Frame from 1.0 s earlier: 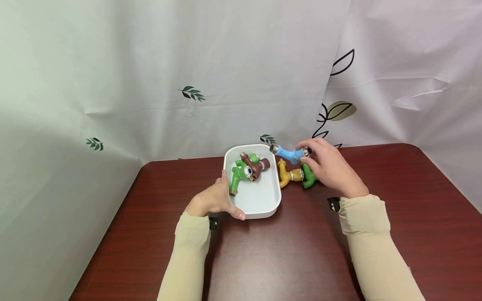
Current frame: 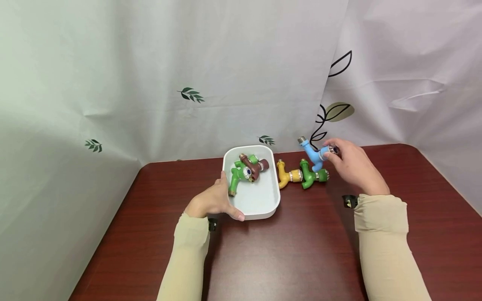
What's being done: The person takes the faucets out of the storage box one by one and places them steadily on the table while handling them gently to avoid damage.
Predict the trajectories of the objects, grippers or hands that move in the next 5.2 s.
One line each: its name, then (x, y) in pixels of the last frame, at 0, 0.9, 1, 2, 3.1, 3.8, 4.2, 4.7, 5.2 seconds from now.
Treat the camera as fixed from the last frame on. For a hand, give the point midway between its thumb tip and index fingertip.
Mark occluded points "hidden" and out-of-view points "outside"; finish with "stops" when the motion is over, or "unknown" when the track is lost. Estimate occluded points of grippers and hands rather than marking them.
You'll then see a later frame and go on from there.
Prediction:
light blue faucet: (315, 156) (330, 163) (332, 164) (336, 173) (336, 176) stops
right hand: (322, 150) (338, 151) (340, 152) (350, 162) (348, 169) (349, 173) (349, 172) (346, 165) (337, 155)

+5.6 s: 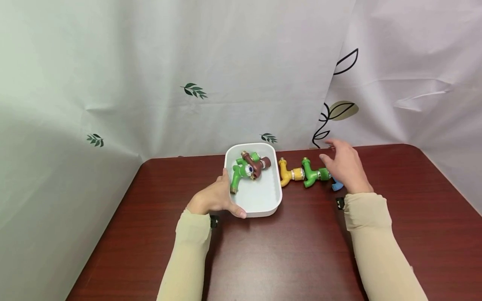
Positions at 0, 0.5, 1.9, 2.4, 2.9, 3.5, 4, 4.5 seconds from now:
right hand: (323, 148) (290, 152) (241, 179) (241, 178) (241, 178) (245, 179) (248, 175) (252, 171)

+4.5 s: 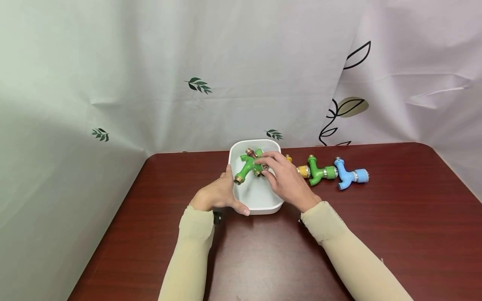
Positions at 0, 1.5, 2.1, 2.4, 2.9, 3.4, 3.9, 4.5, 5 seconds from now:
green faucet: (249, 166) (289, 173) (296, 170) (303, 170) (305, 176) (305, 188) (302, 201) (302, 204) (302, 206)
right hand: (257, 169) (294, 175) (309, 168) (312, 172) (316, 178) (315, 189) (311, 200) (311, 204) (310, 206)

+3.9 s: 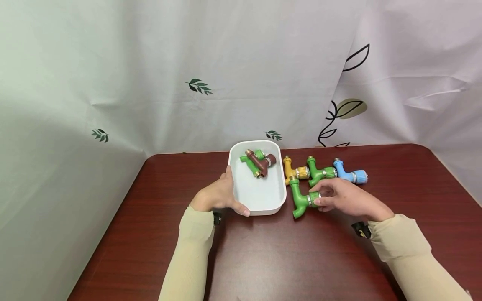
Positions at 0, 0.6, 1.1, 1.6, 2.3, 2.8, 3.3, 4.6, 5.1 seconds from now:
brown faucet: (261, 164) (261, 164) (261, 164) (261, 164) (261, 164) (261, 164) (261, 164) (260, 165) (261, 174)
right hand: (311, 200) (310, 205) (310, 206) (309, 206) (312, 184) (304, 175) (283, 163) (263, 159) (263, 167)

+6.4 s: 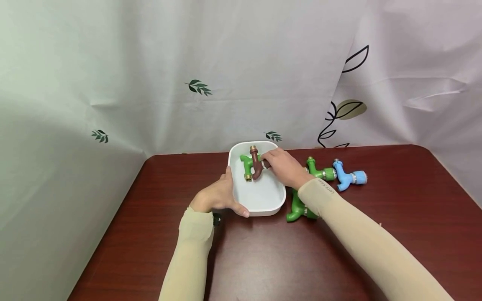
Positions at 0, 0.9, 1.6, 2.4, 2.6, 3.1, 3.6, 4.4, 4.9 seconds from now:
brown faucet: (258, 165) (255, 166) (266, 166) (287, 172) (297, 174) (314, 178) (324, 188) (332, 208) (329, 214)
right hand: (262, 164) (260, 169) (275, 168) (300, 172) (309, 174) (328, 181) (337, 191) (345, 209) (341, 213)

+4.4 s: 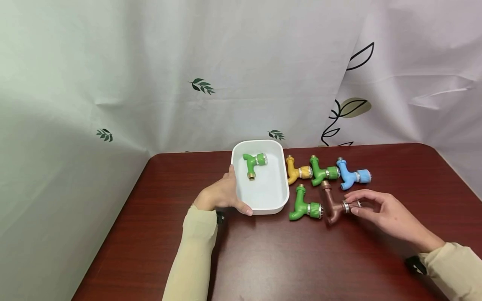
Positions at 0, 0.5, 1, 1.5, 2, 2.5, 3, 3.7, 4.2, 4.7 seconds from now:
brown faucet: (336, 207) (333, 213) (330, 213) (329, 213) (327, 216) stops
right hand: (348, 208) (345, 212) (342, 212) (343, 212) (331, 189) (310, 175) (291, 166) (263, 164) (260, 165) (258, 170)

